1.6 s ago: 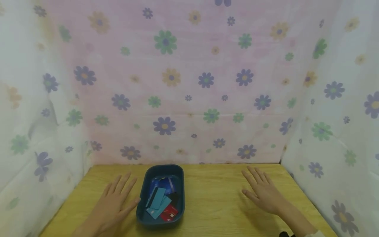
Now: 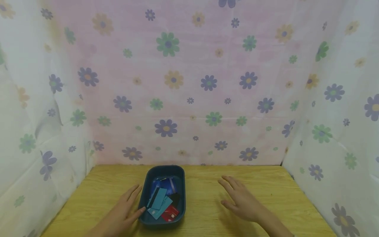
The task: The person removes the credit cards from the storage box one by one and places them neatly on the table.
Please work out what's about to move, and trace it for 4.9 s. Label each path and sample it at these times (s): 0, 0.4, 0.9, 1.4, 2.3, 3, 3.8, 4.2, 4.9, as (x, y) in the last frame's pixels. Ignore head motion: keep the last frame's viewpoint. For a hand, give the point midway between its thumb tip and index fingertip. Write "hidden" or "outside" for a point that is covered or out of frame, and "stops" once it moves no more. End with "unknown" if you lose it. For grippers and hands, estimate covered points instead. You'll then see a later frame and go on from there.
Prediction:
left hand: (141, 195) (142, 197) (145, 201) (147, 206) stops
right hand: (215, 189) (208, 191) (197, 192) (189, 192) (175, 191) (167, 190) (159, 190) (156, 194) (156, 198)

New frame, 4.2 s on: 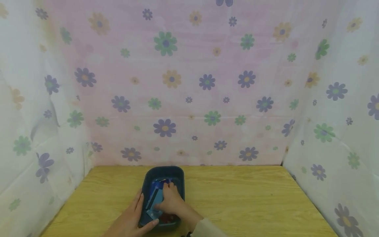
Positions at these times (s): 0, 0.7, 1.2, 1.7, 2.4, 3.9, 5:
light blue card with black stripe: (156, 199) (155, 202) (155, 204) (154, 204) (154, 208) (166, 198) (179, 194)
right hand: (155, 195) (155, 199) (155, 200) (152, 195) (149, 198) (165, 189) (180, 185)

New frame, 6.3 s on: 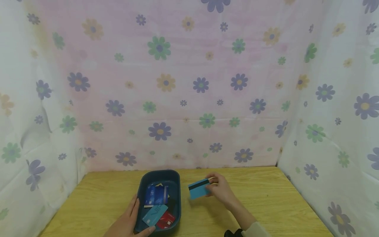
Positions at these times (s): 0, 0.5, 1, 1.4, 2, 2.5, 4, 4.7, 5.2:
light blue card with black stripe: (200, 189) (212, 187) (219, 184) (223, 184) (225, 184) (229, 183) (234, 183) stops
right hand: (201, 182) (214, 181) (221, 179) (226, 180) (228, 180) (231, 179) (237, 180) stops

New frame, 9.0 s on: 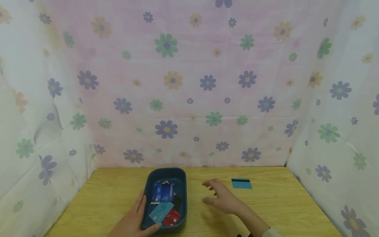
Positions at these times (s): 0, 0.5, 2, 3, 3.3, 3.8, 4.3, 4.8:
dark blue credit card: (166, 192) (166, 192) (164, 191) (162, 196) (161, 201) (162, 208) stops
right hand: (197, 191) (183, 193) (159, 188) (157, 197) (159, 200) (159, 200) (157, 200) (160, 202)

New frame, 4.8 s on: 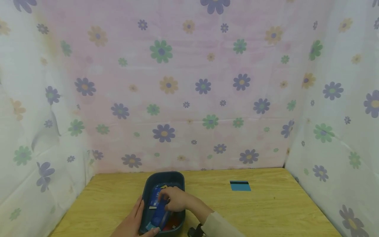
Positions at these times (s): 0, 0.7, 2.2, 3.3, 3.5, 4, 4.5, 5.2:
dark blue credit card: (162, 213) (163, 211) (174, 202) (181, 198) (183, 197) (189, 194) (197, 192) (209, 189)
right hand: (158, 206) (160, 203) (174, 194) (182, 191) (183, 190) (189, 187) (197, 185) (209, 184)

